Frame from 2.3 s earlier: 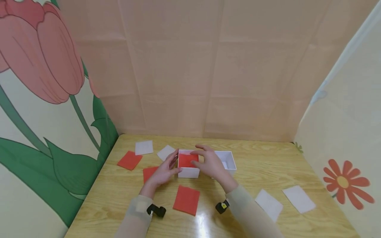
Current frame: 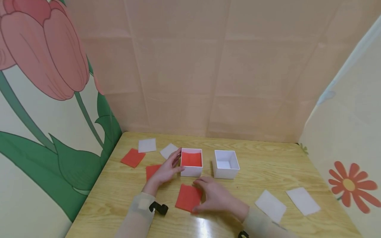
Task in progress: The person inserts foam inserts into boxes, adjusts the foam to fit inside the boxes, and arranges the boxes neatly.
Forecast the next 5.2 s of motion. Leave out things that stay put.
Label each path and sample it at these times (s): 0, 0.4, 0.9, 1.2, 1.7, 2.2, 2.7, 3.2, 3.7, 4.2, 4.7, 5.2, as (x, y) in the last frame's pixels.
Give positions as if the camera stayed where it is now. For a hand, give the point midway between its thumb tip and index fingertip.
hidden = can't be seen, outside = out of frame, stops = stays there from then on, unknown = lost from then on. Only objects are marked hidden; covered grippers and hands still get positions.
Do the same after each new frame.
red foam square: (189, 198) (189, 198) (186, 200) (187, 200) (187, 199) (194, 187) (199, 172) (198, 160) (195, 157) stops
right hand: (200, 196) (198, 198) (197, 199) (195, 199) (195, 199) (202, 186) (208, 174) (206, 162) (203, 157) (202, 156) stops

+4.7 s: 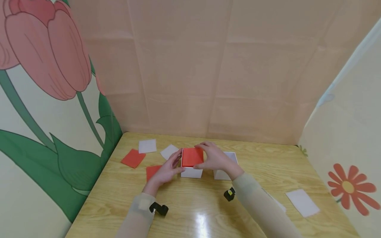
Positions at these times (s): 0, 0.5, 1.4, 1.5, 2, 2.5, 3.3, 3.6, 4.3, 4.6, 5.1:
right hand: (201, 157) (200, 158) (207, 154) (208, 155) (207, 158) (206, 158) (201, 157) (196, 157) (195, 158) stops

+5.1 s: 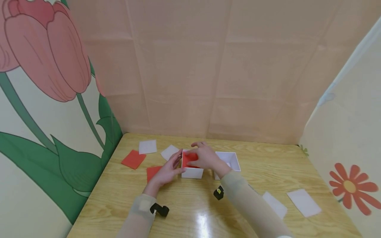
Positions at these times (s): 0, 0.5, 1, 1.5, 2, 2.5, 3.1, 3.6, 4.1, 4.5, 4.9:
left hand: (192, 158) (192, 158) (193, 158) (193, 158) (193, 158) (193, 158) (192, 158) (192, 159) (192, 159) (186, 159) (170, 161)
right hand: (193, 159) (197, 159) (201, 160) (201, 160) (201, 160) (199, 160) (204, 154) (208, 159) stops

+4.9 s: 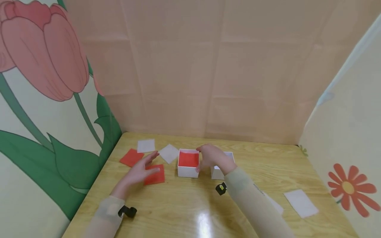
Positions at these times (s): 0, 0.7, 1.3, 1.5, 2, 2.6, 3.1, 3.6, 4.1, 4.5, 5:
red foam square: (155, 175) (155, 175) (155, 174) (156, 175) (156, 175) (157, 171) (166, 160) (187, 158) (191, 160) stops
left hand: (166, 160) (161, 169) (162, 174) (162, 174) (163, 174) (163, 170) (172, 160) (193, 156) (197, 159) stops

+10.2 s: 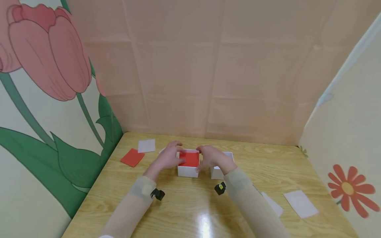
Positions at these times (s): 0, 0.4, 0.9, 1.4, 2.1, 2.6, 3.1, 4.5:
left hand: (193, 157) (180, 153) (146, 152) (139, 154) (141, 157) (139, 159) (138, 159) (133, 162)

